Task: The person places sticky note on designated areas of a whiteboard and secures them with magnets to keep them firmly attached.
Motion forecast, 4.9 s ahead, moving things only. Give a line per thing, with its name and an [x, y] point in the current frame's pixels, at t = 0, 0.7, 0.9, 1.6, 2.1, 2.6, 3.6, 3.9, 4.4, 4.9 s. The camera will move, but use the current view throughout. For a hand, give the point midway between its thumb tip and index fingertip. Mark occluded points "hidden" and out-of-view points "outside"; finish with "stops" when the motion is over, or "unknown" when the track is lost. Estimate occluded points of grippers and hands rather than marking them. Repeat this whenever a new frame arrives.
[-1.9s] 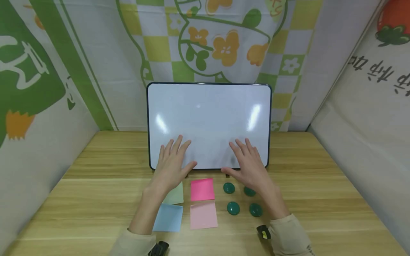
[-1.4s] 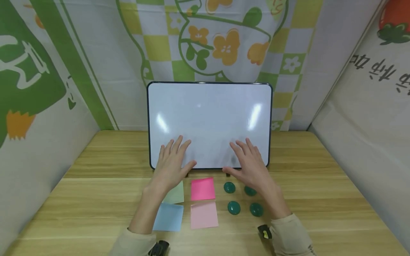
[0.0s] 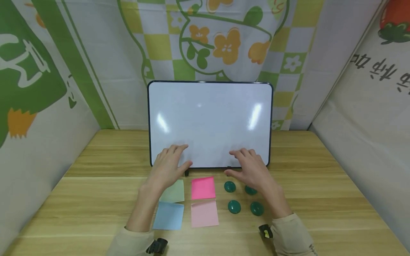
left hand: [185, 153] [182, 155] [181, 155] [180, 162] [179, 163] [179, 164] [177, 168] [176, 175] [172, 184] [172, 186]
right hand: [222, 162] [222, 165] [222, 166] [222, 171] [222, 177] [225, 182] [224, 187] stops

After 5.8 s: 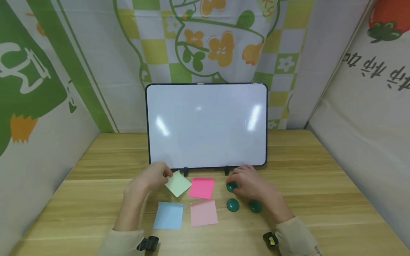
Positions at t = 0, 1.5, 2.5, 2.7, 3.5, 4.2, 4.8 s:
light green sticky note: [178, 183] [174, 175] [175, 167] [176, 166] [176, 155] [175, 141] [170, 131]
round green magnet: [232, 186] [230, 181] [228, 173] [225, 172] stops
left hand: [164, 178] [162, 166] [163, 160] [164, 158] [165, 147] [165, 134] [159, 125]
right hand: [224, 186] [222, 180] [220, 171] [217, 168] stops

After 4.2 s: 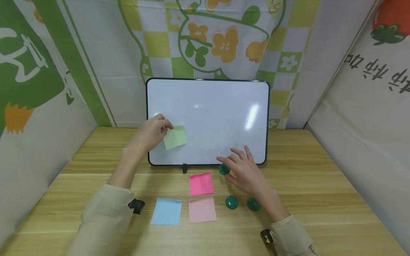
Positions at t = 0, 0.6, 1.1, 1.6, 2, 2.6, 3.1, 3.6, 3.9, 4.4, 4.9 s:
light green sticky note: [175, 137] [170, 127] [169, 125] stops
round green magnet: [224, 169] [223, 169] [223, 169] [220, 167] [216, 161] [209, 152] [202, 147] [197, 141] [193, 138] [186, 131] [181, 128]
left hand: [165, 129] [160, 120] [159, 116] stops
right hand: [216, 166] [215, 167] [215, 167] [213, 165] [209, 159] [202, 151] [196, 147] [191, 143] [188, 140] [182, 133] [177, 129]

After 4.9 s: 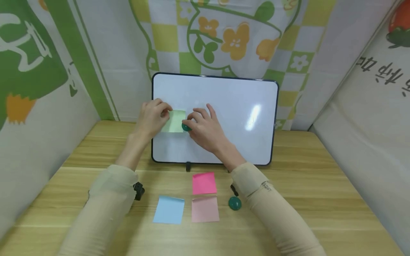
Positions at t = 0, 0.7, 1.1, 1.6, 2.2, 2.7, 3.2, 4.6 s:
round green magnet: [187, 126] [177, 117] [176, 116] stops
right hand: [182, 126] [174, 117] [171, 116] [169, 115] [169, 114] [170, 115] [170, 118] [178, 125]

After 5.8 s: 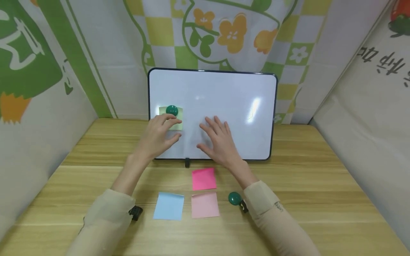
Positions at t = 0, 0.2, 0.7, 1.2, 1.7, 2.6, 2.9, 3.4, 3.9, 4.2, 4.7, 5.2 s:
left hand: [176, 128] [179, 131] [185, 137] [188, 142] [192, 150] [194, 161] [194, 167] [195, 171] [195, 172] stops
right hand: [194, 135] [196, 138] [200, 145] [204, 152] [214, 159] [229, 164] [233, 166] [239, 172] [243, 177] stops

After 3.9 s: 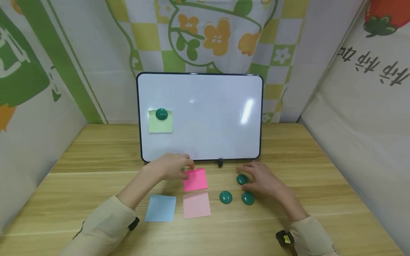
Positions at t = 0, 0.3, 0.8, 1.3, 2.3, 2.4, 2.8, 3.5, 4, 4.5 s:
hot pink sticky note: [195, 179] [195, 180] [195, 180] [196, 181] [195, 179] [195, 179] [196, 177] [196, 174] [196, 172] [195, 169]
round green magnet: [242, 180] [242, 180] [242, 180] [243, 180] [242, 178] [242, 178] [242, 177] [240, 173] [238, 171] [236, 169]
left hand: [185, 174] [185, 177] [185, 178] [184, 177] [184, 171] [184, 171] [185, 170] [185, 168] [186, 167] [185, 163]

